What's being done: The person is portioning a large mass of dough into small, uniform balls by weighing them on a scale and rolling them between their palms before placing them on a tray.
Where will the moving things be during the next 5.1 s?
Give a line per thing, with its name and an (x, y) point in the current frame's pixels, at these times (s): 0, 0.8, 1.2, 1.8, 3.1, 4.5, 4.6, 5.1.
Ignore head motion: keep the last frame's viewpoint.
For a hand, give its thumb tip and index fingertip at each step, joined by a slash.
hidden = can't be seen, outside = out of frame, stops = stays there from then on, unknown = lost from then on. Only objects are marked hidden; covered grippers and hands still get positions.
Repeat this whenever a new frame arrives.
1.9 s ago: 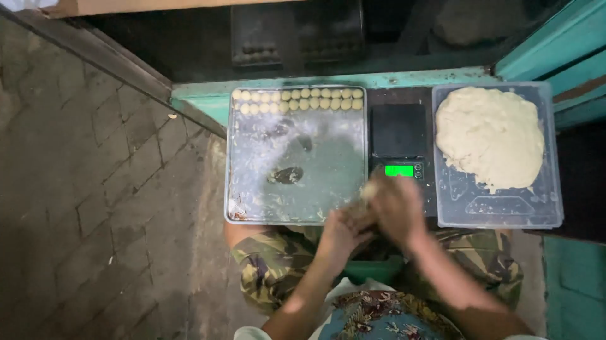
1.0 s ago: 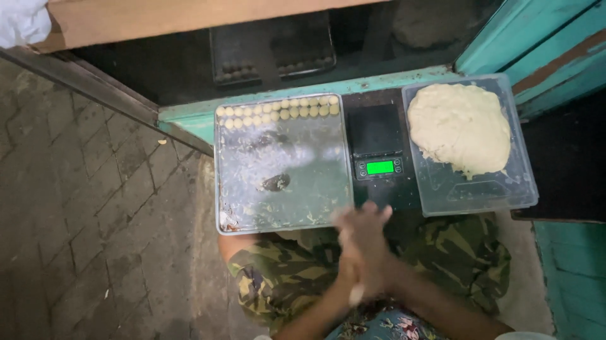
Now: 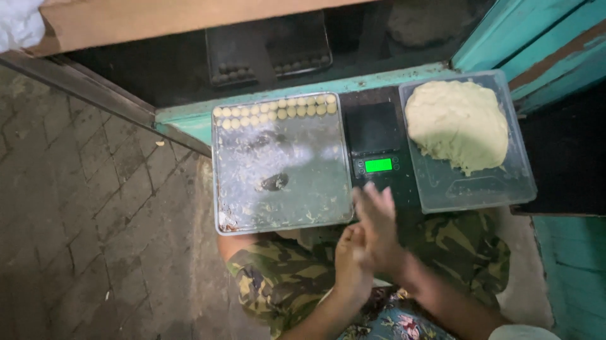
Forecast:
small dough ball: hidden (350, 223) (304, 196) (208, 117) (216, 119) stops
left hand: (355, 236)/(362, 212) (324, 210)/(336, 197) (301, 203)/(296, 196) (207, 119)/(205, 116) (425, 218)/(419, 212) (438, 208)/(434, 199) stops
right hand: (355, 232)/(357, 208) (339, 232)/(343, 215) (344, 231)/(349, 195) (377, 226)/(381, 202) (446, 162)/(455, 152) (435, 163)/(436, 146) (435, 161)/(433, 148) (455, 157)/(459, 152)

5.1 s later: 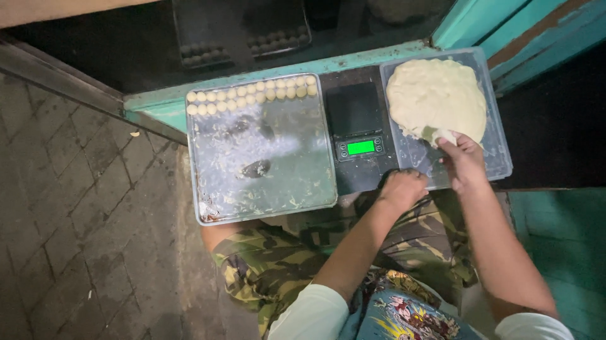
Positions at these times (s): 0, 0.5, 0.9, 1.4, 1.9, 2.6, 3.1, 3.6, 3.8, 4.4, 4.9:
small piece of dough: (444, 137) (419, 121) (351, 115) (353, 116) (353, 116) (353, 116) (349, 115) (354, 115) (356, 116) (365, 119) (358, 118)
left hand: (426, 192)/(421, 181) (421, 189)/(416, 187) (413, 185)/(409, 181) (419, 189)/(419, 184) (339, 251)/(337, 245) (332, 238)/(323, 232) (331, 236)/(323, 228) (355, 153)/(353, 142) (362, 130)/(363, 112) (364, 126)/(362, 114) (375, 218)/(379, 208)
right hand: (441, 141)/(445, 135) (412, 128)/(420, 117) (358, 126)/(358, 108) (441, 162)/(442, 159) (458, 173)/(469, 178) (399, 140)/(402, 132) (360, 111)/(356, 110) (365, 116)/(367, 116) (366, 116)/(370, 117) (402, 117)/(402, 116) (434, 119)/(444, 118)

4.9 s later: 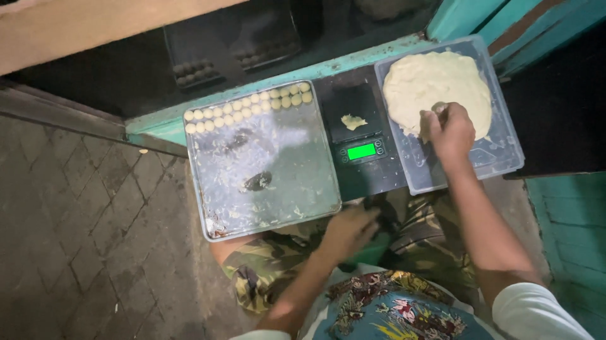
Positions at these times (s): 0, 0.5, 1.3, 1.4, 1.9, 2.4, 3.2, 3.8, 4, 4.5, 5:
small piece of dough: (353, 122) (353, 122) (345, 122) (354, 123) (354, 121) (349, 123) (349, 123) (348, 121) (345, 121) stops
left hand: (374, 223)/(376, 212) (351, 236)/(354, 232) (347, 140)/(346, 138) (351, 124)/(350, 123) (344, 119)/(345, 122) (360, 241)/(364, 232) (336, 239)/(333, 237) (337, 238)/(336, 236) (343, 218)/(347, 214) (355, 232)/(360, 227) (345, 241)/(348, 231)
right hand: (428, 116)/(439, 115) (369, 125)/(365, 114) (357, 127)/(363, 128) (357, 126)/(363, 127) (407, 115)/(413, 113) (423, 113)/(429, 107) (366, 116)/(354, 109) (363, 125)/(359, 119) (362, 128)/(360, 120) (348, 124)/(351, 119) (349, 122)/(347, 118)

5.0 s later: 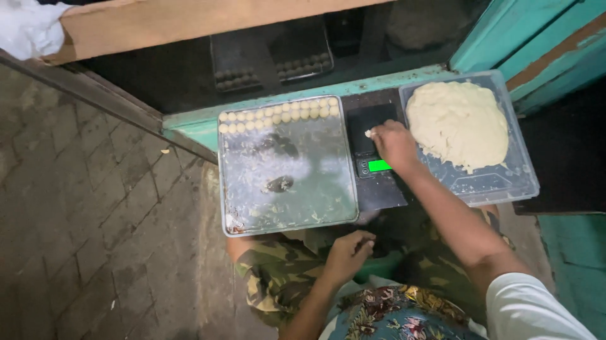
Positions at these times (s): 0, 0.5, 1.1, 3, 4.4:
small piece of dough: (370, 133) hidden hidden hidden (346, 222)
left hand: (368, 247)/(372, 238) (334, 210)/(357, 211) (356, 216)/(371, 199) (353, 233)/(367, 211) (351, 224)/(346, 219)
right hand: (378, 135)/(377, 132) (349, 248)/(342, 231) (375, 267)/(366, 208) (369, 275)/(376, 226) (363, 238)/(367, 208)

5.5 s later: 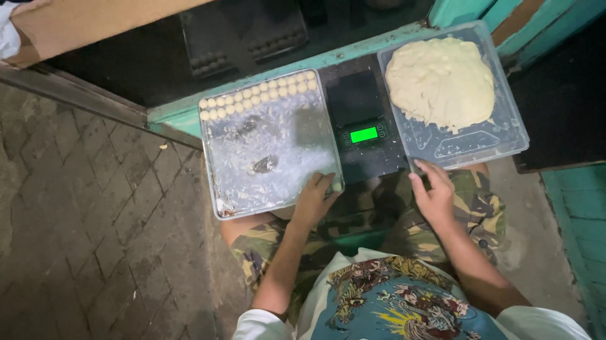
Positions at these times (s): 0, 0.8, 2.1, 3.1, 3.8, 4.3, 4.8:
small piece of dough: hidden hidden hidden (453, 107) (354, 109) stops
left hand: (338, 192)/(334, 174) (432, 177)/(423, 179) (425, 174)/(423, 179) (425, 173)/(425, 176) (420, 172)/(418, 177) (426, 177)/(422, 176) (425, 178)/(426, 178)
right hand: (411, 174)/(416, 162) (404, 116)/(412, 100) (418, 123)/(415, 113) (441, 117)/(456, 101) (353, 112)/(351, 104) (460, 131)/(483, 119) (498, 165)/(536, 158)

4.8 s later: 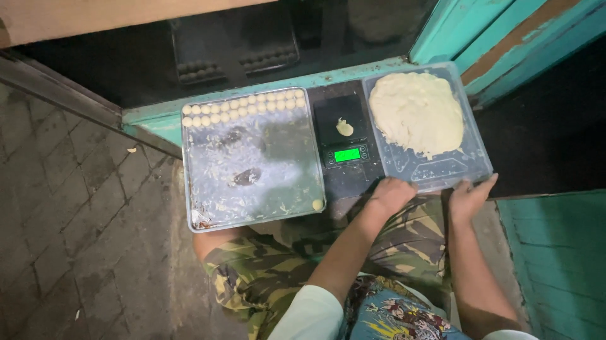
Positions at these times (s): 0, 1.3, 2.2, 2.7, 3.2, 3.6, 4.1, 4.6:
left hand: (407, 192)/(406, 192) (329, 242)/(324, 239) (351, 125)/(350, 125) (352, 119)/(352, 122) (363, 206)/(364, 199) (336, 244)/(336, 236) (333, 238)/(325, 234) (332, 238)/(325, 233)
right hand: (467, 183)/(498, 177) (355, 128)/(357, 121) (362, 129)/(365, 129) (405, 122)/(410, 123) (404, 125)/(407, 124) (399, 121)/(401, 117) (367, 119)/(366, 113) (397, 145)/(402, 139)

